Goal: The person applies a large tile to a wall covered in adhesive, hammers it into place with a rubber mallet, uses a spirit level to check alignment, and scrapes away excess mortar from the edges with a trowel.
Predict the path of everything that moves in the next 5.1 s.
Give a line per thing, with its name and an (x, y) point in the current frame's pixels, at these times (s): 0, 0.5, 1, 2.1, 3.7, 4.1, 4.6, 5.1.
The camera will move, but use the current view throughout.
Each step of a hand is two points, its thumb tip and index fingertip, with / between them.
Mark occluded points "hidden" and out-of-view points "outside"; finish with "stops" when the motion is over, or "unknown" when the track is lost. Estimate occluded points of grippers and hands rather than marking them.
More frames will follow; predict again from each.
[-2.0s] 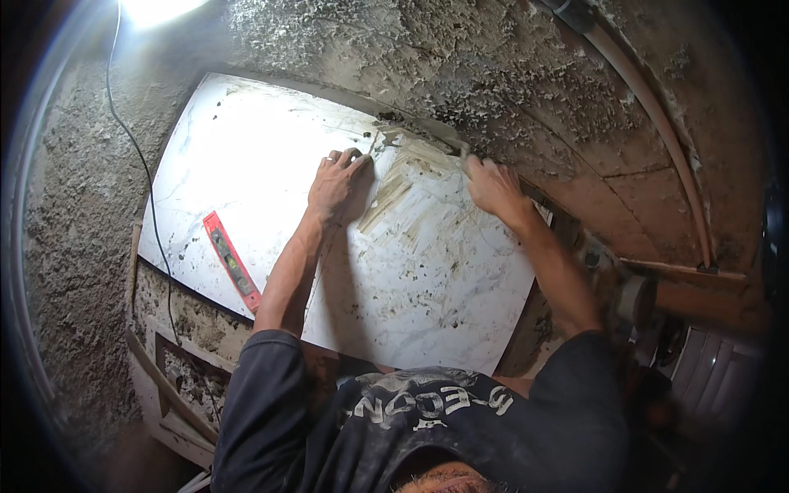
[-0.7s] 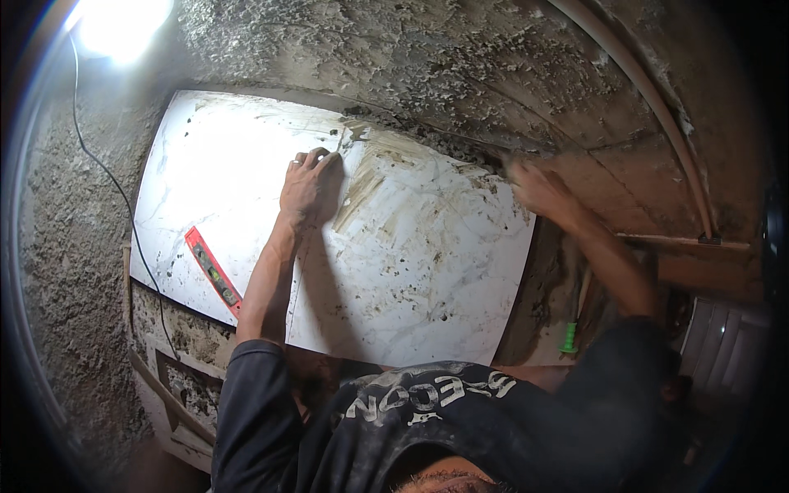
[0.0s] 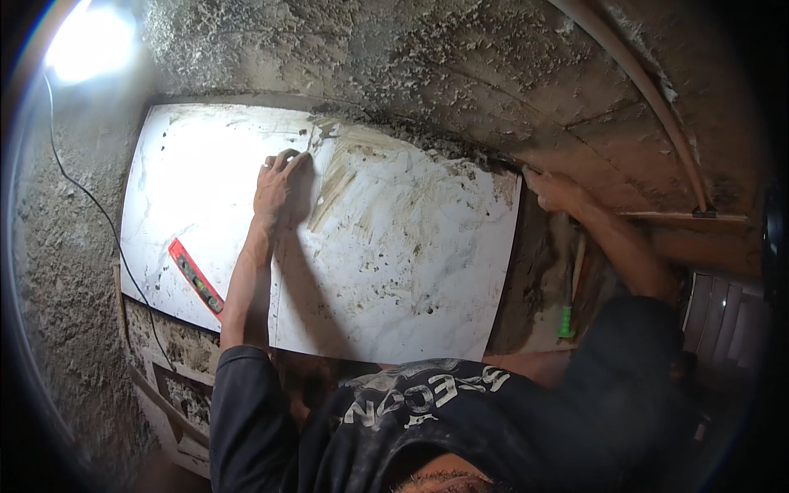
wooden-handled trowel: (523, 170) (529, 175) (563, 201) (465, 154) (409, 129) (495, 159) (524, 175) (535, 180)
right hand: (546, 192)/(537, 177) (544, 195)/(537, 174) (569, 211)/(562, 191) (478, 166)/(484, 166) (426, 141)/(420, 129) (513, 177)/(506, 162) (532, 192)/(531, 178) (538, 196)/(542, 186)

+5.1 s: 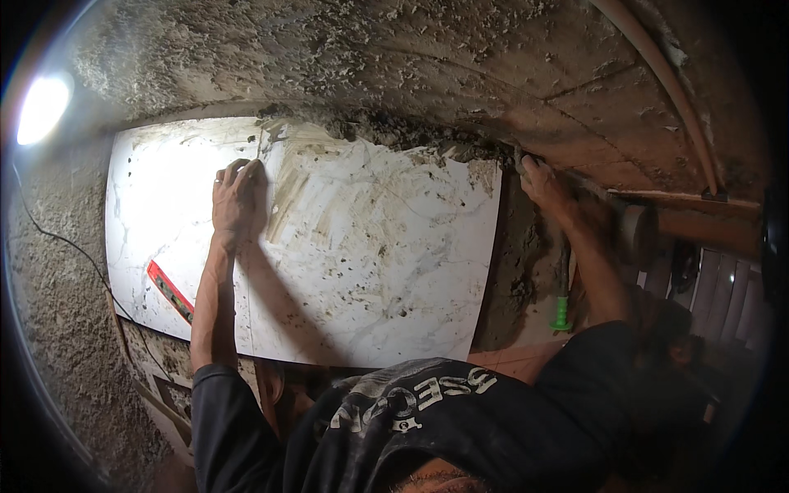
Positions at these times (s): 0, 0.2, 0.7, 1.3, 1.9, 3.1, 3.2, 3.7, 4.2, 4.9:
wooden-handled trowel: (519, 159) (512, 161) (534, 169) (519, 200) (520, 217) (488, 293) (504, 280) (477, 297) (463, 313) (488, 281)
left hand: (251, 186)/(256, 162) (251, 183)/(257, 162) (249, 188)/(256, 163) (248, 185)/(256, 160) (256, 182)/(257, 168) (250, 198)/(247, 175) (256, 246)/(253, 222) (335, 356)/(335, 347) (349, 350)/(354, 345) (365, 352)/(357, 347)
right hand: (523, 177)/(528, 166) (526, 180)/(527, 167) (541, 193)/(539, 174) (514, 217)/(524, 210) (510, 241)/(519, 227) (477, 307)/(490, 300) (494, 286)/(507, 280) (468, 316)/(474, 303) (441, 330)/(447, 325) (474, 308)/(479, 299)

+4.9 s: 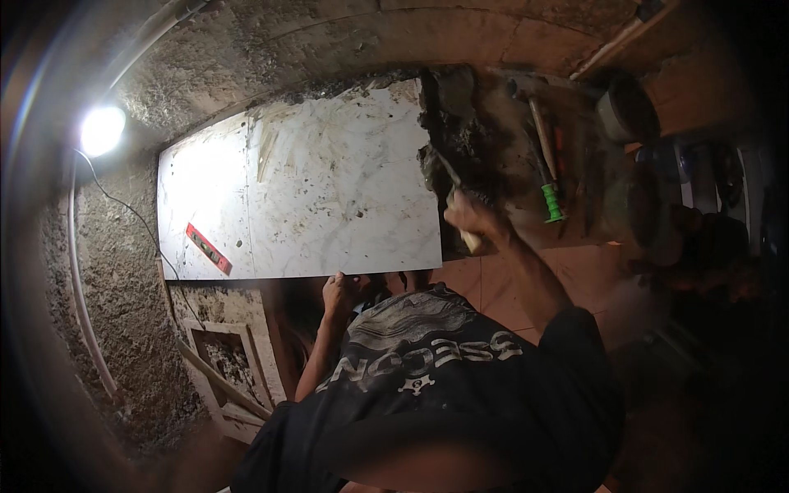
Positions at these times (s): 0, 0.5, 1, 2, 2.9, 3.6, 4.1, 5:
red spirit level: (208, 249) (208, 249) (208, 249) (294, 242) (336, 266) stops
wooden-handled trowel: (456, 187) (471, 238) (485, 202) (486, 247) (480, 254) (471, 249) stops
left hand: (358, 280)/(353, 277) (337, 270)/(349, 270) (288, 276)/(293, 279) (288, 269)/(282, 254) (323, 306)/(318, 289) (310, 293)/(311, 286) (297, 286)/(295, 279) (302, 279)/(306, 255)
right hand: (450, 218)/(454, 207) (455, 254)/(459, 255) (471, 217)/(474, 212) (478, 247)/(483, 249) (464, 261)/(469, 262) (456, 256)/(464, 259) stops

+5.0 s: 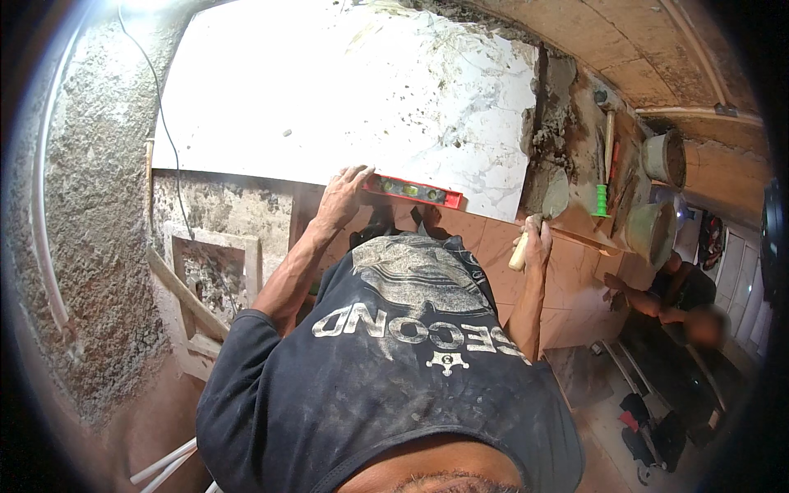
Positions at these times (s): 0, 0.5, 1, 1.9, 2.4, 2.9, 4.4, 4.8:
red spirit level: (409, 190) (410, 190) (411, 191) (416, 192) (467, 144) (492, 139) stops
wooden-handled trowel: (542, 216) (540, 211) (538, 209) (549, 205) (604, 197) (640, 194) (647, 183) (644, 182)
left hand: (353, 195)/(370, 168) (358, 190)/(370, 171) (360, 189)/(371, 170) (393, 199)/(401, 172) (467, 176)/(450, 157) (496, 162)/(472, 142) (467, 201)/(455, 195) (476, 196)/(456, 181)
right hand: (531, 218)/(529, 222) (531, 216)/(530, 219) (528, 215)/(527, 220) (530, 218)/(528, 222) (545, 217)/(544, 219) (562, 210)/(558, 209) (567, 196)/(562, 192) (565, 195)/(562, 190)

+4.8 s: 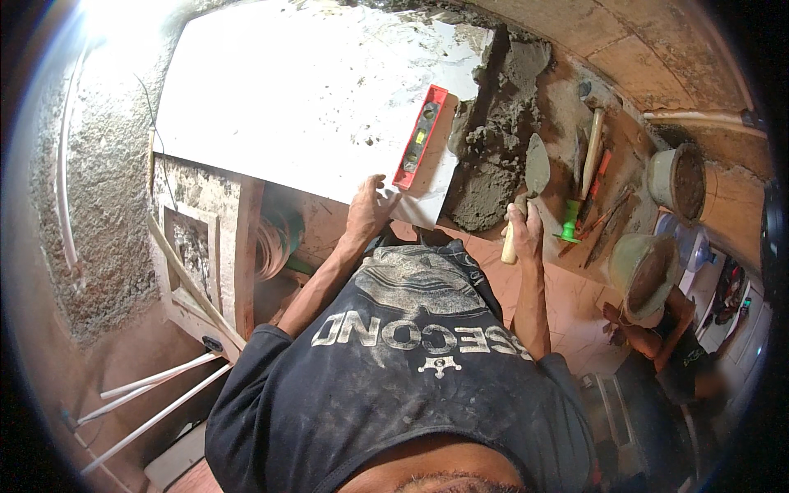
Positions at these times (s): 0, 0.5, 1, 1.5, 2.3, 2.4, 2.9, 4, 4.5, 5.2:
wooden-handled trowel: (526, 195) (532, 197) (531, 198) (547, 185) (512, 220) stops
rubber mallet with wooden handle: (597, 129) (597, 129) (597, 129) (597, 129) (600, 125) (608, 124) (488, 55) (473, 58) (479, 78) (499, 94)
left hand: (398, 197)/(381, 179) (405, 193)/(390, 183) (405, 191)/(389, 183) (405, 192)/(389, 182) (398, 106)/(389, 82) (404, 107)/(396, 84) (397, 104)/(389, 85) (397, 99)/(390, 83) (396, 102)/(390, 86) (391, 101)/(377, 77)
right hand: (512, 206)/(521, 200) (516, 207)/(521, 202) (517, 207)/(520, 204) (537, 186)/(545, 189) (598, 137)/(602, 142) (607, 137)/(611, 144) (495, 78)/(503, 85) (475, 79)/(485, 82) (481, 99)/(491, 104) (499, 123)/(498, 132)

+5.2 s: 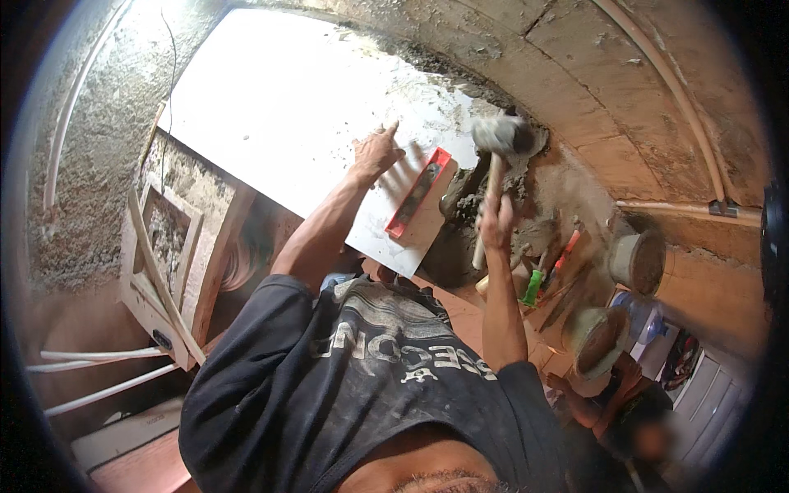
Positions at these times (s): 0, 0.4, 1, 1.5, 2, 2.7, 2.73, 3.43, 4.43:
rubber mallet with wooden handle: (497, 170) (520, 283) (496, 174) (453, 130) (438, 114) (456, 125) stops
left hand: (399, 153)/(392, 128) (316, 239)/(311, 234) (344, 230)/(339, 233) (345, 230)/(339, 234) (347, 229)/(341, 231) stops
right hand: (490, 196)/(486, 203) (508, 300)/(506, 306) (491, 202)/(495, 205) (453, 151)/(460, 148) (439, 140)/(447, 136) (454, 152)/(462, 154) (456, 151)/(463, 153) (453, 156)/(462, 163) (449, 152)/(459, 158)

